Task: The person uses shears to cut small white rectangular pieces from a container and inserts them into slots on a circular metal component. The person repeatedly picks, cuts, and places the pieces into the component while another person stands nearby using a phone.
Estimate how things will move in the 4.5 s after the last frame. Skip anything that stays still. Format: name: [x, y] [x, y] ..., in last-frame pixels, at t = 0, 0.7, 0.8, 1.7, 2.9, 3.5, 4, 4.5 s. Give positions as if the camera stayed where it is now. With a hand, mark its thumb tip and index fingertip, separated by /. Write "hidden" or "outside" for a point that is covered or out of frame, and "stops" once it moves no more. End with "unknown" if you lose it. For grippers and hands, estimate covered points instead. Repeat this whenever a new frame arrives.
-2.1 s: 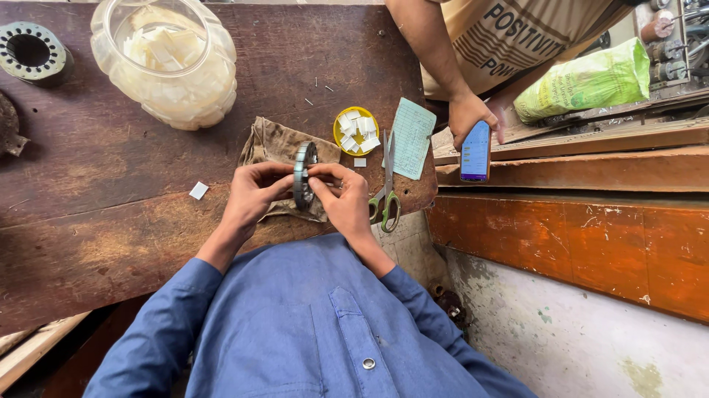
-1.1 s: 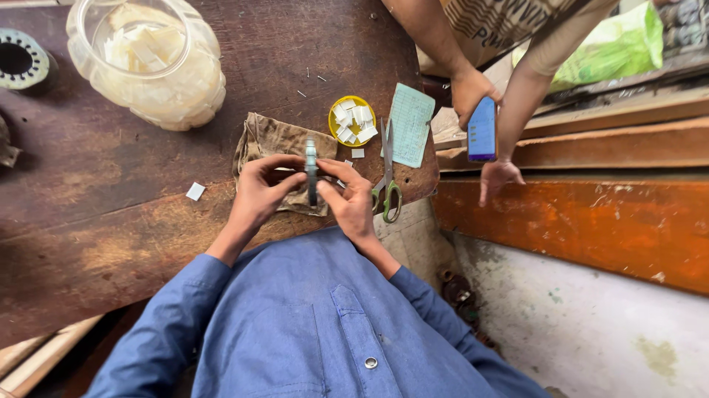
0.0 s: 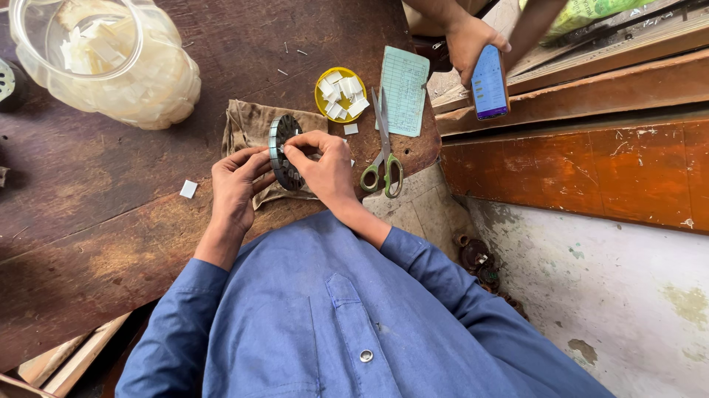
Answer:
green-handled scissors: [385, 150] [385, 150] [385, 150] [385, 150] [385, 150] [384, 151] [371, 168] [307, 187]
small white rectangular piece: [282, 148] [281, 157] [281, 157] [284, 151] [231, 147] [256, 140] [280, 137] [283, 133]
left hand: [264, 152]/[270, 149] [267, 155]/[272, 155] [267, 157]/[271, 155] [267, 157]/[272, 149] [220, 145]/[225, 139] [253, 141]/[256, 128] [272, 138]/[269, 126] [278, 132]/[270, 126]
right hand: [289, 148]/[289, 143] [284, 155]/[286, 150] [284, 155]/[286, 151] [294, 156]/[290, 147] [337, 160]/[335, 140] [369, 180]/[391, 167] [374, 195]/[368, 178] [315, 242]/[307, 204]

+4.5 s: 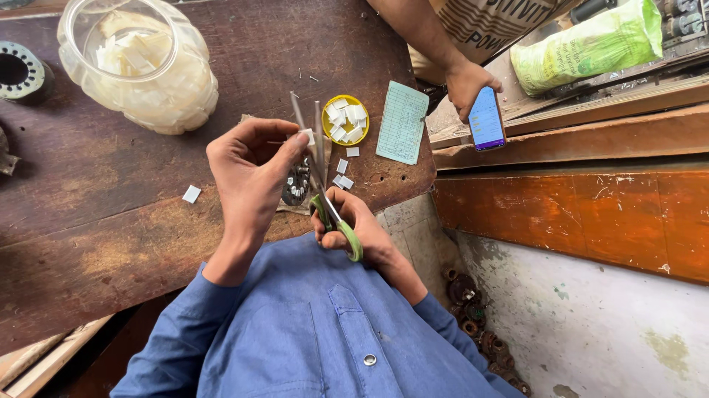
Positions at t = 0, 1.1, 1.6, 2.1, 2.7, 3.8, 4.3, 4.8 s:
green-handled scissors: [321, 190] [326, 189] [327, 190] [393, 184] [391, 175] stops
small white rectangular piece: [308, 137] [309, 131] [312, 135] [268, 138] [300, 164] [295, 162] [293, 170] [300, 174]
left hand: [303, 135]/[297, 129] [305, 131]/[300, 127] [308, 132]/[302, 126] [268, 144]/[265, 127] [293, 161]/[293, 160] [294, 190]/[280, 157] [292, 194]/[276, 161] [296, 200]/[281, 166]
right hand: [325, 242]/[317, 208] [313, 232]/[326, 211] [311, 230]/[331, 214] [380, 213]/[404, 204] [328, 183]/[324, 165] [299, 170]/[300, 165] [296, 178]/[295, 171] [305, 182]/[307, 175]

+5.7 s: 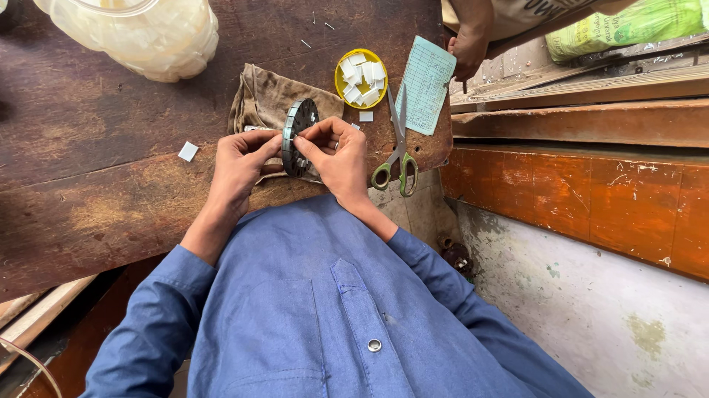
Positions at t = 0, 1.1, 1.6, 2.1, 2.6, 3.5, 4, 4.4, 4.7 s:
small white rectangular piece: [350, 148] [350, 148] [354, 151] [320, 142] [318, 162] [303, 128] [296, 133] [294, 137] [293, 139]
left hand: [279, 138]/[286, 135] [282, 139]/[287, 132] [280, 126]/[281, 124] [315, 147]/[315, 138] [309, 158]/[307, 160] [308, 177]/[303, 119] [302, 178]/[290, 115] [302, 184]/[289, 120] [303, 185]/[285, 120]
right hand: [298, 141]/[306, 139] [346, 133]/[350, 125] [354, 157]/[361, 149] [328, 151]/[327, 142] [328, 173]/[321, 166] [308, 126]/[309, 121] [299, 138]/[300, 132] stops

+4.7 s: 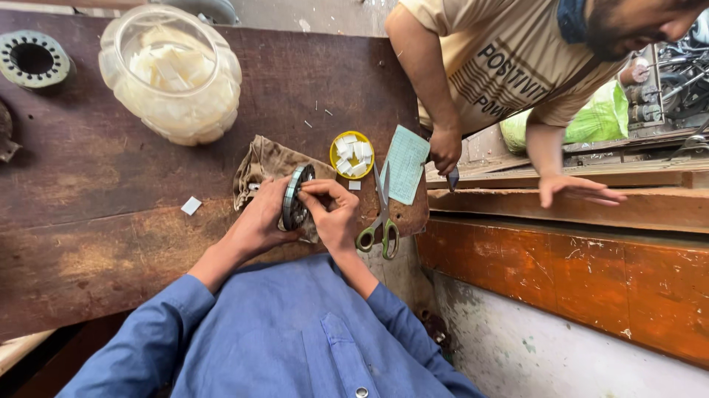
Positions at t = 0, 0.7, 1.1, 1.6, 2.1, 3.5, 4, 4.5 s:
round slotted metal stator with shaft: [297, 197] [297, 198] [294, 203] [292, 205] [292, 203] [321, 204] [321, 205] [314, 209]
left hand: [300, 238]/[292, 179] [300, 238]/[295, 180] [299, 242]/[292, 181] [299, 244]/[291, 181] [286, 216]/[288, 190] [331, 235]/[315, 202] [331, 232]/[315, 201] [315, 233]/[304, 201]
right hand: [302, 197]/[305, 192] [300, 193]/[303, 190] [297, 211]/[298, 204] [295, 216]/[297, 202] [301, 203]/[310, 204] [338, 222]/[343, 213] [332, 229]/[350, 206] [315, 231]/[330, 203]

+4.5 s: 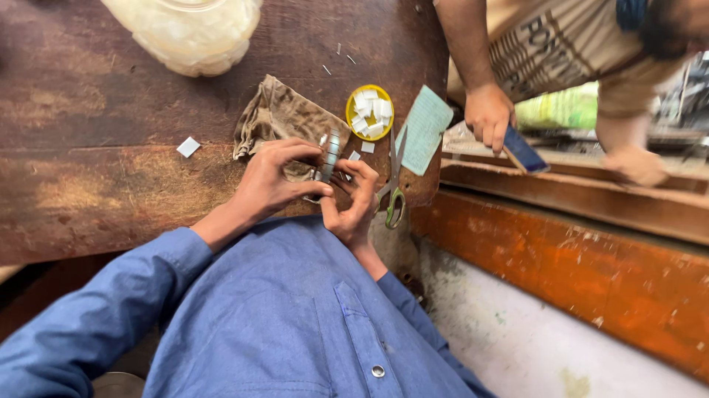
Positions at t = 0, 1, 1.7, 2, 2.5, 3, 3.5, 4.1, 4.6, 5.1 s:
round slotted metal stator with shaft: [327, 166] [356, 149] [350, 152] [351, 151] [357, 150] [374, 154] stops
small white rectangular piece: hidden hidden [368, 164] [368, 164] [368, 164] [368, 164] [365, 167] [356, 167] [359, 186] [348, 175]
left hand: [327, 192]/[319, 155] [315, 175]/[310, 142] [315, 177]/[310, 143] [314, 177]/[310, 143] [318, 176]/[310, 123] [300, 169]/[293, 131] [224, 195]/[250, 142] [278, 130]/[287, 123] [323, 176]/[324, 163] [335, 175]/[333, 166]
right hand: [326, 190]/[347, 163] [325, 158]/[340, 134] [319, 162]/[327, 140] [320, 162]/[327, 139] [436, 237]/[392, 183] [360, 181]/[371, 170] [363, 166]/[370, 168] [350, 170]/[356, 173] [357, 191]/[355, 190] [346, 179]/[340, 176]

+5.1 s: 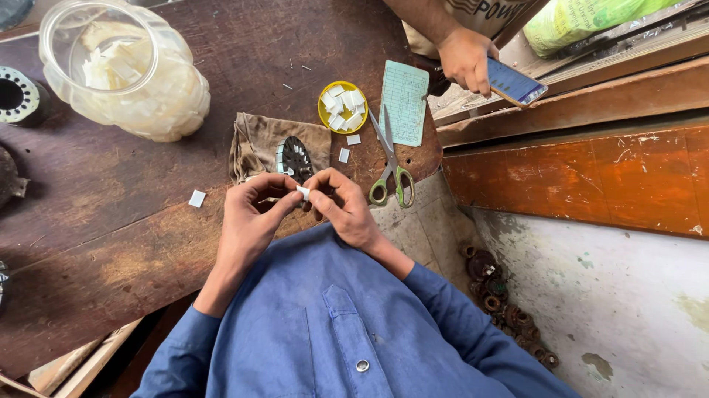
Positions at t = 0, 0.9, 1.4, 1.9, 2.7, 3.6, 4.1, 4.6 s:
round slotted metal stator with shaft: [294, 166] [294, 166] [294, 166] [294, 166] [294, 166] [294, 166] [294, 166] [274, 193]
small white rectangular piece: [304, 192] [341, 191] [351, 191] [345, 194] [356, 197] [279, 183] [274, 193] [312, 214]
left hand: [298, 195]/[296, 187] [268, 179]/[270, 175] [200, 235]/[218, 181] [221, 265]/[229, 208] [278, 198]/[279, 184] [268, 191]/[268, 181] [260, 196]/[263, 191] [262, 218]/[234, 174]
right hand: [312, 194]/[309, 193] [348, 191]/[348, 187] [344, 195]/[349, 184] [341, 205]/[344, 199] [360, 196]/[351, 196] [294, 201]/[286, 189] [286, 205]/[282, 198] [314, 224]/[314, 217]

